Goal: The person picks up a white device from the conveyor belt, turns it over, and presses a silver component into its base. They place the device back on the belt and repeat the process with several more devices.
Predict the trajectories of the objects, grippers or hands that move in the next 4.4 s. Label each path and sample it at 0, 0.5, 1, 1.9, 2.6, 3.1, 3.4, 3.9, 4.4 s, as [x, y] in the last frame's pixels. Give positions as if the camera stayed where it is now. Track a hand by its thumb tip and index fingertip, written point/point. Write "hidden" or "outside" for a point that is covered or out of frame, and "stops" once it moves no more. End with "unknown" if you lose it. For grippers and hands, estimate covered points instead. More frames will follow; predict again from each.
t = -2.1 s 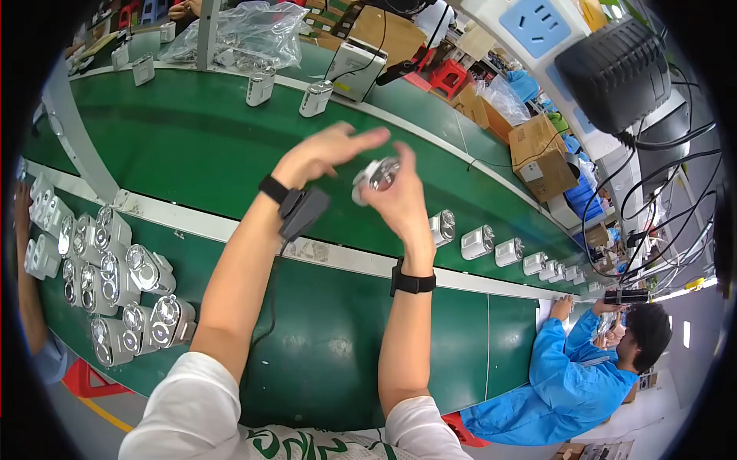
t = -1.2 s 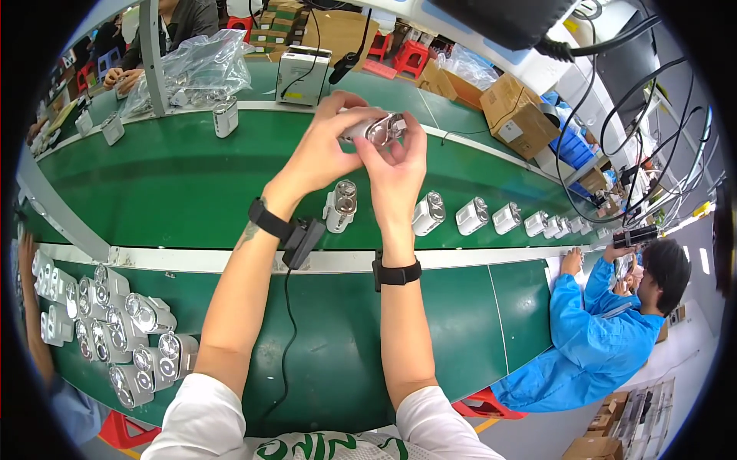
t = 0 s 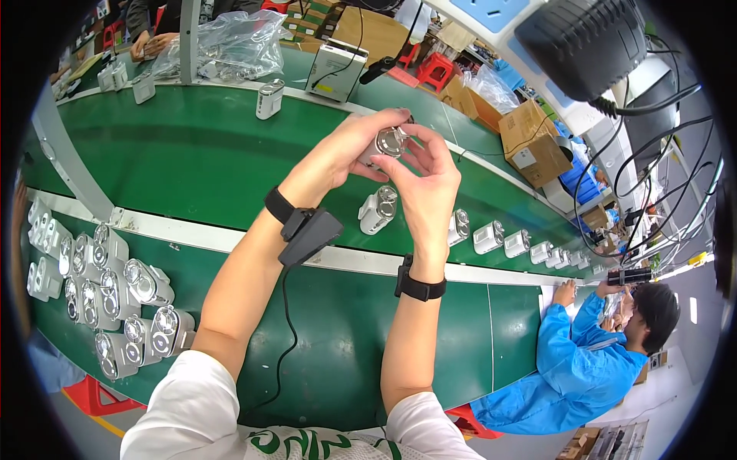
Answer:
white device with silver end: [385, 145] [401, 114] [405, 100] [410, 112] [416, 111] [402, 117] [406, 111] [391, 112] [376, 143]
left hand: [404, 110]/[406, 129] [431, 123]/[410, 85] [442, 137]/[404, 55] [427, 142]/[434, 63] [440, 150]/[441, 54] [436, 152]/[438, 65] [428, 149]/[449, 59] [422, 153]/[443, 60] [412, 126]/[394, 126]
right hand: [379, 158]/[401, 129] [419, 149]/[446, 117] [415, 158]/[449, 111] [428, 161]/[459, 109] [426, 162]/[460, 107] [430, 165]/[462, 113] [430, 162]/[464, 108] [426, 172]/[459, 112] [369, 155]/[430, 106]

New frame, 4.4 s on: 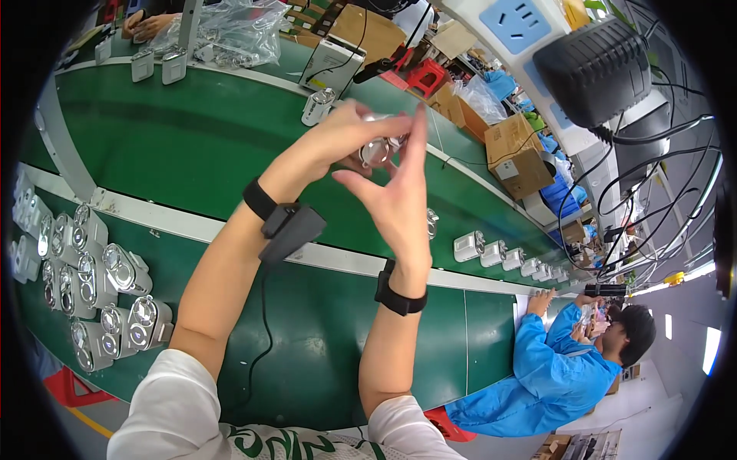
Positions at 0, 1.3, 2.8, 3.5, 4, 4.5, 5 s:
white device with silver end: [379, 143] [408, 225] stops
white device with silver end: [318, 107] [356, 110] [422, 125] [431, 129] [442, 125] [443, 125] [437, 131]
left hand: [411, 129]/[391, 128] [365, 124]/[358, 95] [434, 156]/[442, 108] [441, 167]/[457, 119] [447, 170]/[469, 112] [445, 173]/[471, 116] [434, 179]/[470, 127]
right hand: [365, 154]/[430, 111] [351, 188]/[379, 142] [433, 160]/[461, 120] [433, 173]/[461, 126] [444, 170]/[484, 122] [444, 173]/[481, 121] [436, 179]/[478, 126]

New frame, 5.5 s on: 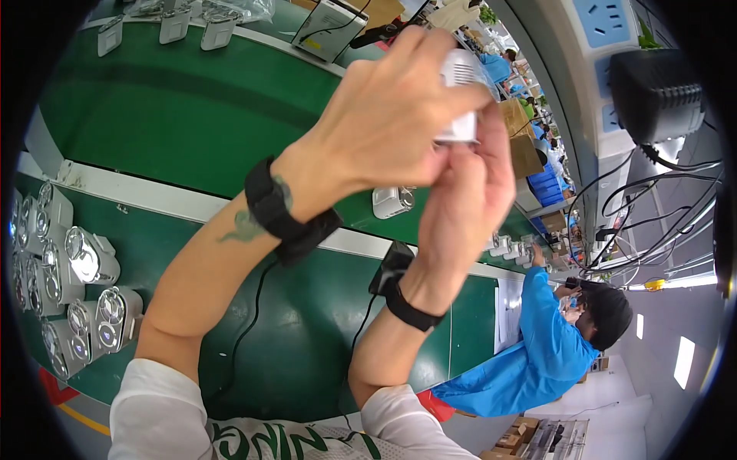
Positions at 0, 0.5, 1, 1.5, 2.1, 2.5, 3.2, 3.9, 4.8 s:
white device with silver end: [458, 98] [426, 115] [448, 122] [463, 149] [478, 191] [481, 257] [478, 247] [339, 166] hidden
white device with silver end: [218, 31] [218, 31] [218, 31] [218, 31] [218, 31] [218, 31] [218, 31] [218, 31] [402, 106]
left hand: [440, 140]/[480, 100] [467, 108]/[469, 86] [506, 152]/[492, 69] [570, 231]/[509, 63] [519, 317]/[538, 83] [470, 329]/[583, 240] [476, 310]/[557, 225] [335, 98]/[302, 76] [354, 110]/[372, 74]
right hand: [454, 146]/[481, 102] [448, 134]/[494, 98] [447, 154]/[527, 119] [458, 203]/[579, 153] [523, 316]/[502, 185] [507, 359]/[516, 235] [491, 325]/[491, 227] [330, 166]/[368, 144] [360, 95]/[405, 85]

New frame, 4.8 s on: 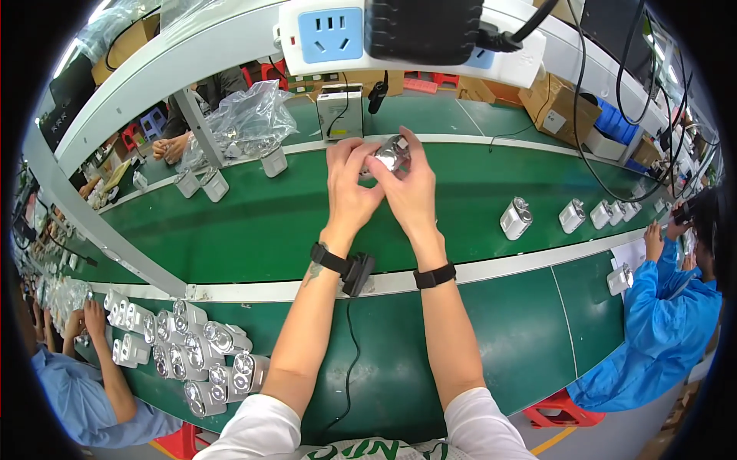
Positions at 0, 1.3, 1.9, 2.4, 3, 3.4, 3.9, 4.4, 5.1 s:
white device with silver end: [386, 158] [287, 152] [234, 188] [228, 195] [348, 220] [382, 224] stops
white device with silver end: [273, 161] [273, 161] [273, 161] [273, 161] [273, 161] [312, 151] [372, 157] [321, 167] [266, 179]
left hand: [381, 170]/[371, 138] [385, 148]/[318, 98] [380, 161]/[323, 98] [385, 159]/[333, 100] [345, 157]/[315, 152] [326, 151]/[306, 140] [396, 164]/[382, 121] [385, 131]/[386, 122] [405, 152]/[375, 102]
right hand: [369, 161]/[403, 128] [380, 165]/[381, 119] [379, 178]/[379, 126] [383, 169]/[389, 123] [382, 222]/[391, 177] [393, 215]/[405, 161] [388, 165]/[420, 129] [384, 180]/[395, 144] [399, 171]/[401, 119]

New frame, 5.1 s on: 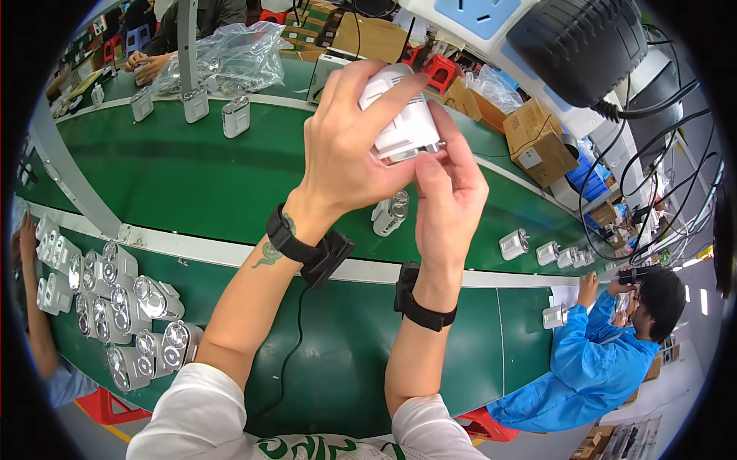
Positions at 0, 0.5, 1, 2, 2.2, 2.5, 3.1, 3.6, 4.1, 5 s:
white device with silver end: [402, 115] [382, 110] [384, 110] [361, 197] [373, 205] stops
white device with silver end: [236, 117] [236, 117] [236, 117] [273, 118] [313, 112] [399, 137] [379, 129] [366, 105] [393, 117] [312, 197]
white device with silver end: [196, 105] [196, 105] [196, 105] [196, 105] [196, 105] [196, 105] [196, 105] [196, 105] [196, 105] [237, 101]
left hand: [424, 144]/[425, 83] [426, 148]/[432, 93] [425, 136]/[408, 79] [278, 123]/[259, 107] [321, 124]/[312, 99] [385, 157]/[396, 114] [382, 101]/[386, 112] [399, 116]/[370, 74] [406, 144]/[398, 68] [250, 102]/[227, 88]
right hand: [416, 161]/[431, 110] [416, 156]/[439, 107] [379, 166]/[447, 104] [355, 208]/[374, 166] [350, 172]/[392, 129] [374, 146]/[420, 123] [363, 157]/[389, 126] [379, 150]/[410, 110] [409, 149]/[417, 110] [307, 219]/[327, 167]

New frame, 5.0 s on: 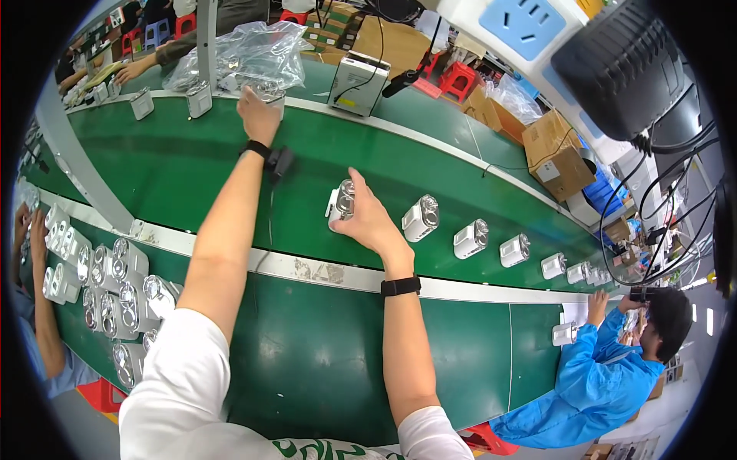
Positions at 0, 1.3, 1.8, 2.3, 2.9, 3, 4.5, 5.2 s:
white device with silver end: [342, 204] [392, 219] [392, 219] [392, 219] [392, 219] [392, 219] [392, 219] hidden
white device with silver end: [269, 101] [419, 141] [419, 124] [430, 125] [411, 114] [403, 116] [362, 218] [362, 218]
white device with silver end: [199, 100] [199, 100] [199, 100] [199, 100] [199, 100] [199, 100] [431, 145] [392, 138]
left hand: [284, 103]/[260, 87] [424, 125]/[417, 120] [441, 149]/[420, 85] [439, 152]/[435, 79] [436, 138]/[423, 70] [433, 135]/[415, 92] [427, 170]/[445, 133] [411, 121]/[391, 108]
right hand: [336, 225]/[359, 174] [406, 167]/[419, 140] [437, 163]/[457, 122] [439, 165]/[457, 124] [420, 154]/[467, 114] [411, 155]/[464, 113] [419, 157]/[462, 136] [393, 173]/[419, 128]

